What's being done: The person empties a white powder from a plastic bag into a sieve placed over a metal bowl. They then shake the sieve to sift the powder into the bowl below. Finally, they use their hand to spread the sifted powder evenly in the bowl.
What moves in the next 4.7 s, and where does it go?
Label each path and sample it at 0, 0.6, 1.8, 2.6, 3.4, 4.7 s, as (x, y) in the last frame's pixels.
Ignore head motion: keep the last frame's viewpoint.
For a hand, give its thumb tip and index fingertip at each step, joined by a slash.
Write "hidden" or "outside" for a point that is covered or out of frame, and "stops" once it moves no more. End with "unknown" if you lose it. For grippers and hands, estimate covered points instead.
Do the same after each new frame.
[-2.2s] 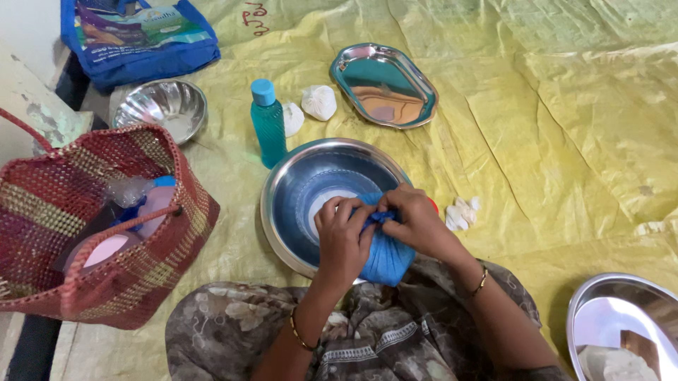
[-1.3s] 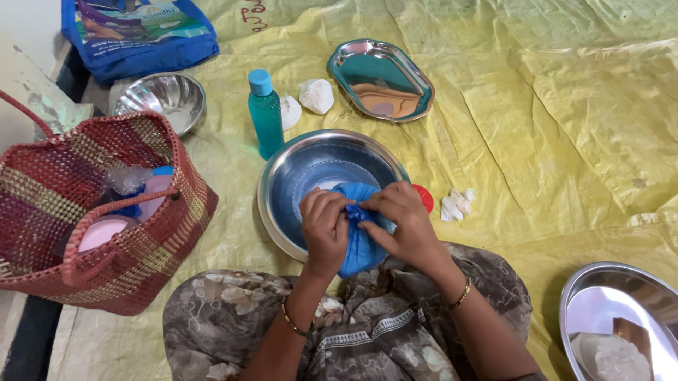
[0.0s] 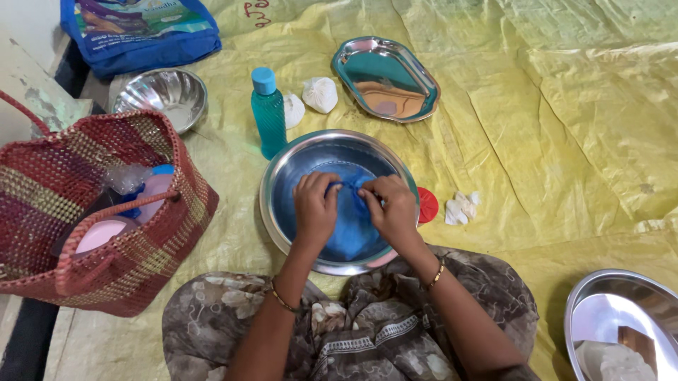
thin blue plastic bag: (351, 217) (351, 213) (322, 230) (323, 227) (255, 251) (336, 194)
white plastic bag of flour: hidden (349, 219) (321, 218) (323, 222) (277, 242) (327, 171)
left hand: (337, 187)/(337, 182) (331, 182)/(324, 189) (315, 179)/(319, 153) (310, 177)/(314, 154) (257, 191)/(258, 171) (285, 141)/(291, 135)
right hand: (361, 191)/(365, 190) (369, 183)/(369, 187) (343, 219)/(335, 207) (387, 241)/(376, 235) (283, 229)/(287, 225) (343, 147)/(345, 140)

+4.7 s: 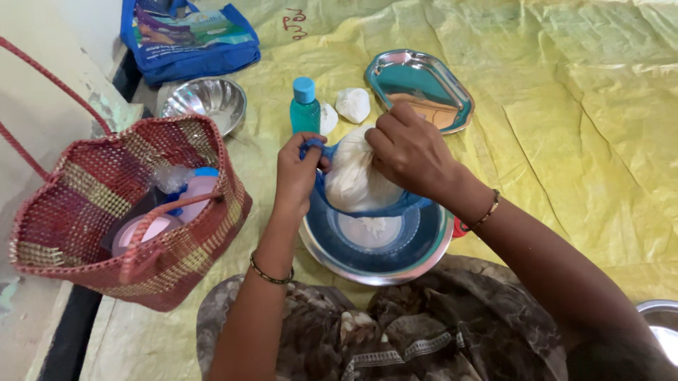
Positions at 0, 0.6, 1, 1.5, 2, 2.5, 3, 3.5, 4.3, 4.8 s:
thin blue plastic bag: (366, 199) (380, 208) (260, 202) (274, 267) (279, 257) stops
white plastic bag of flour: (360, 175) (372, 130) (405, 160) (374, 199) (373, 202) (385, 196) (378, 204) (384, 207) stops
left hand: (318, 146)/(324, 140) (328, 149)/(339, 141) (192, 164)/(207, 163) (265, 247)/(268, 244) (354, 200)/(354, 190) (377, 175)/(377, 168) (373, 181)/(376, 178) (375, 192)/(376, 195) (380, 192)/(375, 189) (379, 196)/(375, 200)
right hand: (376, 152)/(379, 145) (408, 100)/(403, 89) (428, 135)/(424, 129) (389, 181)/(387, 177) (390, 186)/(384, 175) (394, 169)/(397, 160) (385, 188)/(391, 185) (387, 194)/(387, 192) (383, 196)/(386, 191) (384, 201)/(385, 195)

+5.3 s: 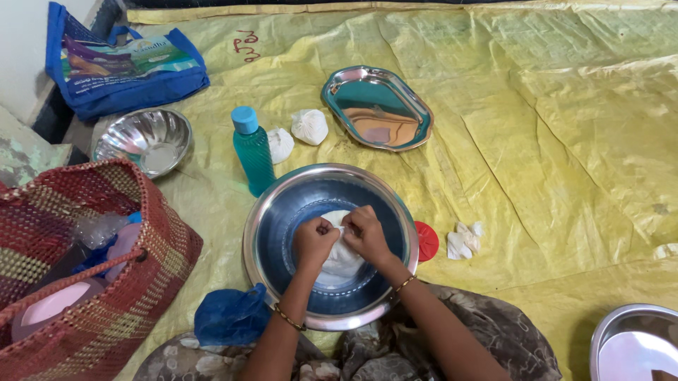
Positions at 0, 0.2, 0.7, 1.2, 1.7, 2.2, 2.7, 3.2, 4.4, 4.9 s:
white plastic bag of flour: (340, 246) (339, 246) (343, 246) (341, 244) (337, 244) (334, 238) (327, 229) (320, 234) (310, 232) (306, 240)
left hand: (336, 232)/(331, 232) (337, 230)/(333, 231) (339, 229)/(337, 231) (338, 227)/(334, 225) (325, 221)/(325, 216) (310, 201)/(308, 196) (307, 204)/(305, 198) (324, 208)/(320, 205) (293, 245)/(278, 221) (289, 246)/(274, 224)
right hand: (347, 230)/(346, 224) (347, 230)/(347, 224) (351, 226)/(347, 224) (346, 234)/(351, 225) (349, 240)/(351, 232) (356, 227)/(358, 221) (360, 214)/(357, 204) (329, 206)/(329, 202) (350, 200)/(348, 212) (345, 217)/(345, 214)

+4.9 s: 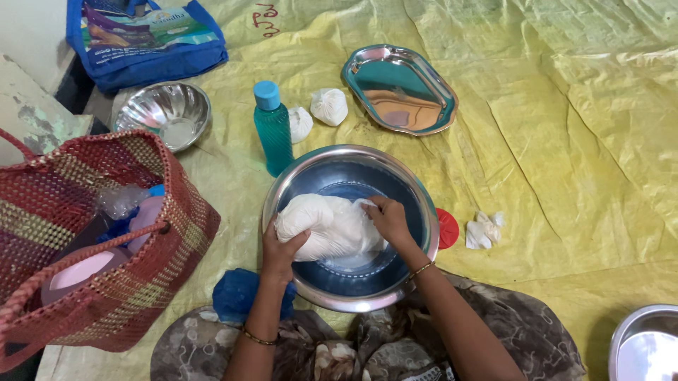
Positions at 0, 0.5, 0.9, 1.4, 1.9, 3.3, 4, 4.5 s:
white plastic bag of flour: (324, 226) (314, 218) (313, 216) (307, 217) (306, 219) (325, 233) (318, 224) (324, 227)
left hand: (308, 231)/(293, 209) (305, 226)/(285, 198) (306, 222)/(289, 193) (297, 222)/(279, 194) (296, 226)/(281, 199) (327, 228)/(325, 208) (319, 224)/(312, 201) (324, 226)/(318, 204)
right hand: (364, 205)/(364, 202) (360, 200)/(364, 195) (358, 202)/(362, 194) (361, 200)/(362, 197) (363, 196)/(363, 192) (384, 204)/(383, 203) (393, 220)/(397, 203) (389, 221)/(393, 208)

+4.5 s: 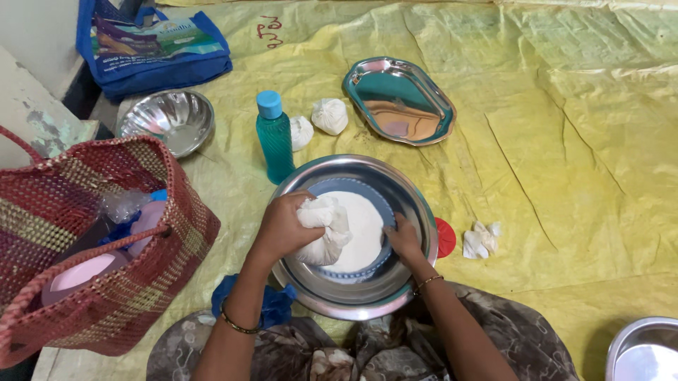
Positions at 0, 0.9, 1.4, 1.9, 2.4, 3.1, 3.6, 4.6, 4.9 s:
round blue plastic sieve: (342, 230) (349, 224) (354, 225) (359, 211) (353, 222) (351, 226) (355, 224) (354, 218) (353, 224)
left hand: (323, 229)/(317, 208) (325, 226)/(317, 201) stops
right hand: (388, 226)/(392, 213) (392, 222)/(398, 206) (394, 222)/(401, 204) (395, 220)/(401, 204) (395, 222)/(400, 207) (398, 217)/(402, 199) (396, 217)/(400, 202) (396, 217)/(403, 201) (399, 217)/(406, 197)

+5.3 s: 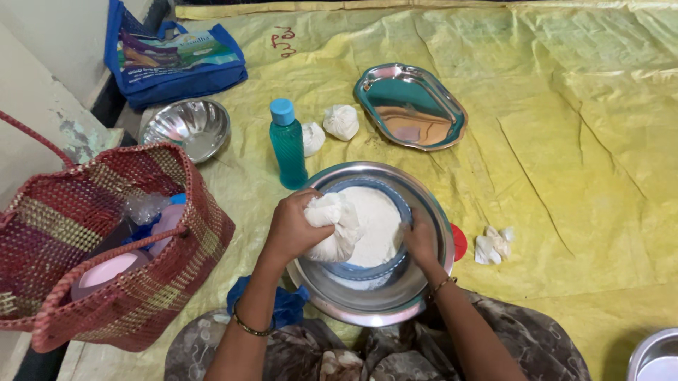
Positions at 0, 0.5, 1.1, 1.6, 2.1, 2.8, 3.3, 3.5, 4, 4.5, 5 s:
round blue plastic sieve: (360, 228) (369, 217) (370, 220) (372, 213) (360, 233) (357, 248) (372, 217) (374, 217) (365, 231) (376, 217) (373, 220)
right hand: (408, 219)/(416, 203) (409, 221)/(417, 209) (413, 222)/(418, 209) (409, 224)/(416, 207) (406, 236)/(413, 223) (395, 220)/(392, 208) (411, 234)/(416, 213) (413, 238)/(419, 221) (410, 242)/(418, 223) (413, 242)/(422, 224) (411, 241)/(418, 220)

